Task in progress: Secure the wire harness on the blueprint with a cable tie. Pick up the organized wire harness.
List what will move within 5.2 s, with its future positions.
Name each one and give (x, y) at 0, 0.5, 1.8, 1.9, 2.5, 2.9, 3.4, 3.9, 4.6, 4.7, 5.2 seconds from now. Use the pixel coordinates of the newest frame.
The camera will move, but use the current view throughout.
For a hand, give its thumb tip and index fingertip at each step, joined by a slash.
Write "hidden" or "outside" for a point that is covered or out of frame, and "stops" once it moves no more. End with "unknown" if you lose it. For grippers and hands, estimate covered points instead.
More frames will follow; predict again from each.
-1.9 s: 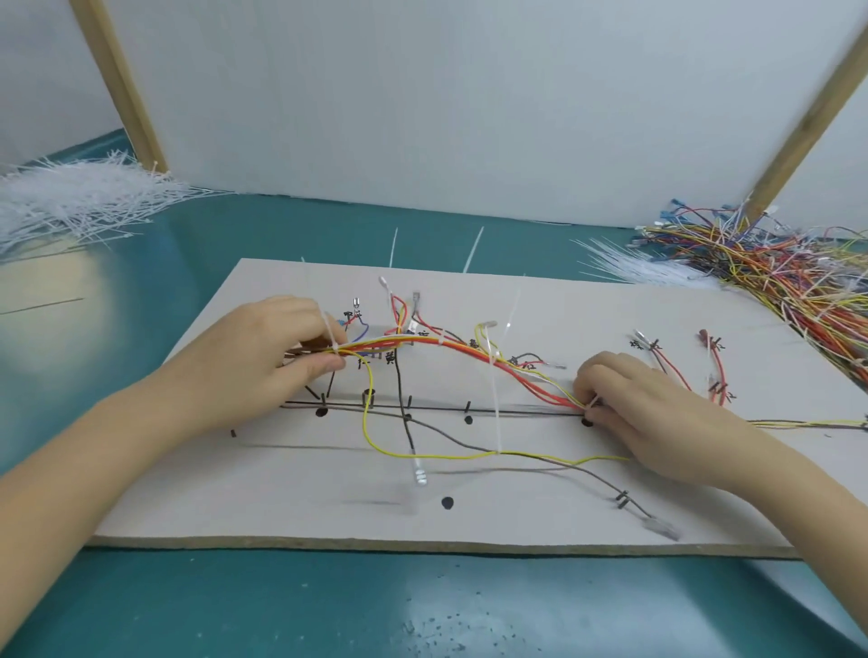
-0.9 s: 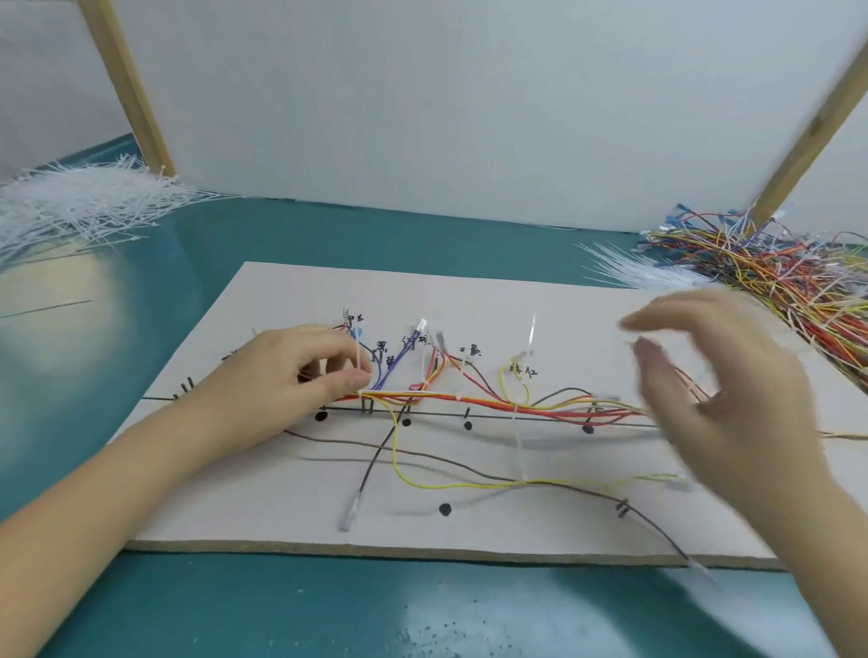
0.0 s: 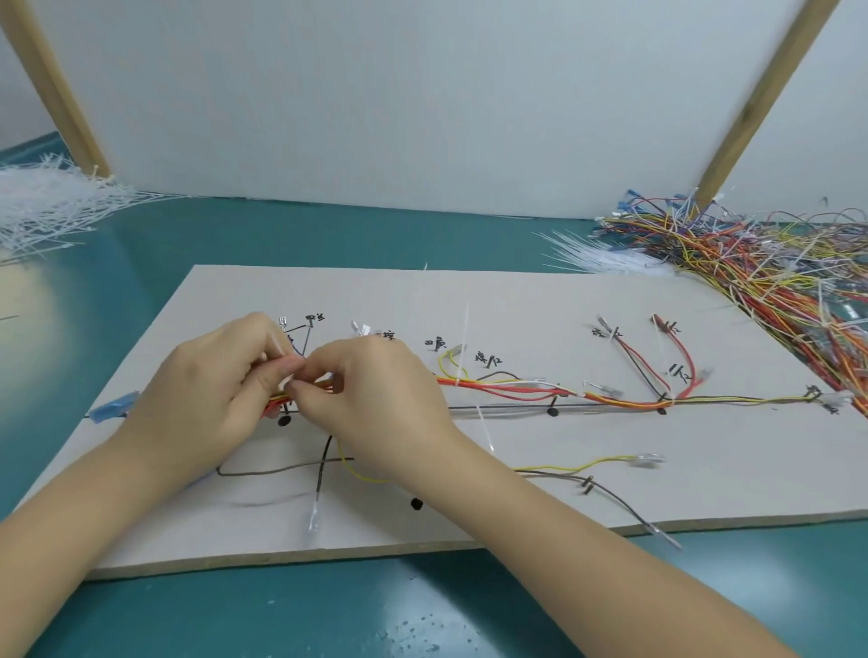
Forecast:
multicolored wire harness: (454, 384) (396, 386) (508, 213) (489, 200) (471, 256) (480, 268) (468, 155) (500, 100) (480, 201) (479, 243) (477, 270)
left hand: (294, 351)/(285, 365) (292, 363)/(277, 338) (408, 254)/(417, 236) (402, 222)/(400, 204) (387, 197)/(383, 136) (416, 172)/(438, 143) (584, 271)/(587, 221) (380, 133)/(391, 138) (368, 158)/(389, 187) (369, 238)/(378, 243) (323, 313)/(345, 313)
right hand: (291, 375)/(287, 388) (423, 385)/(416, 337) (761, 163)/(741, 162) (693, 212)/(677, 217) (616, 276)/(611, 229) (437, 228)/(450, 242) outside/(401, 2) (587, 29)/(592, 26) (557, 226)/(549, 220) (563, 231)/(556, 227) (585, 225)/(587, 215)

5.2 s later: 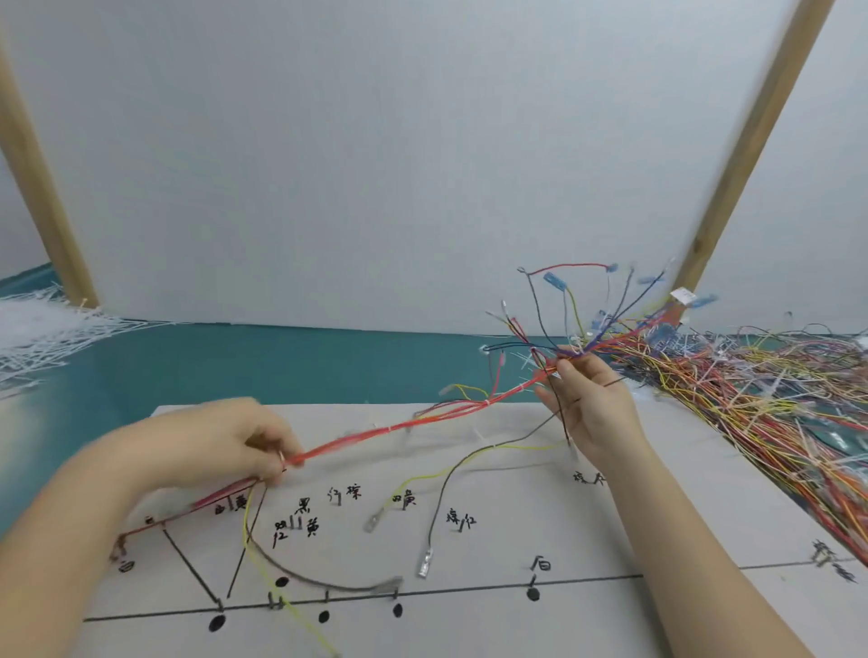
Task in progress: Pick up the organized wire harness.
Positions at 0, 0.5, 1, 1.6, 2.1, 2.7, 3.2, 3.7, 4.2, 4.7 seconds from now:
multicolored wire harness: (448, 414) (442, 381) (438, 413) (427, 417) (432, 421) (438, 408) (434, 389) (437, 416) (442, 416) (461, 424)
left hand: (283, 468)/(306, 469) (253, 348)/(290, 340) (290, 389)/(330, 371) (402, 451)/(430, 465) (277, 419)/(292, 420) (274, 417)/(280, 426) (274, 383)/(293, 390) (435, 485)/(457, 477) (327, 448)/(319, 455) (280, 388)/(277, 413)
right hand: (556, 362)/(556, 355) (556, 364)/(555, 353) (552, 373)/(553, 370) (553, 364)/(552, 355) (549, 367)/(547, 358) (557, 365)/(560, 366) (563, 366)/(564, 357) (617, 333)/(560, 327) (573, 344)/(586, 343) (598, 311)/(599, 303)

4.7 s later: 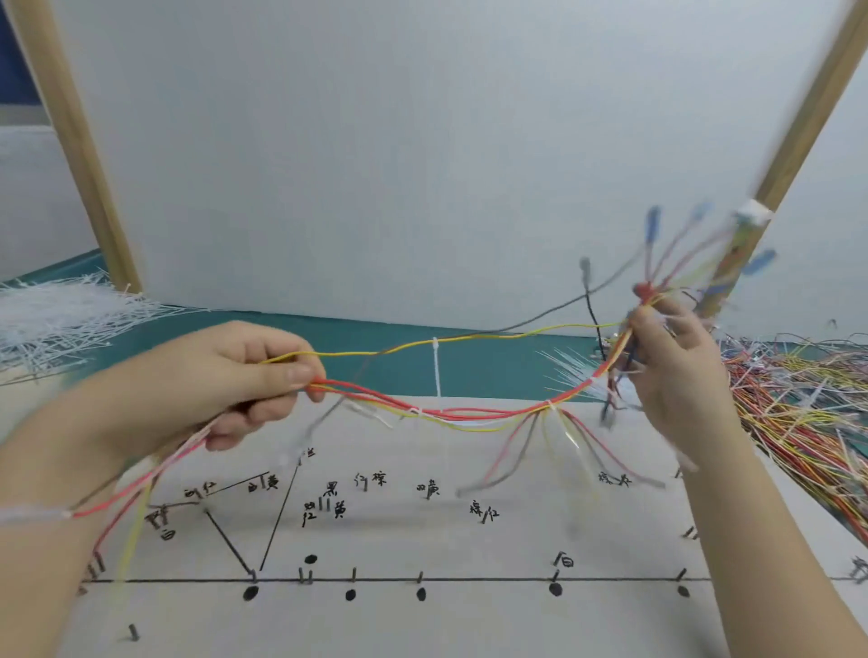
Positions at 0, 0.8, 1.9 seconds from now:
multicolored wire harness: (488, 417) (460, 453) (691, 440)
left hand: (317, 372)/(312, 396) (322, 417)/(332, 444) (599, 441)/(620, 473)
right hand: (631, 310)/(632, 302) (584, 375)/(576, 372) (733, 281)/(752, 304)

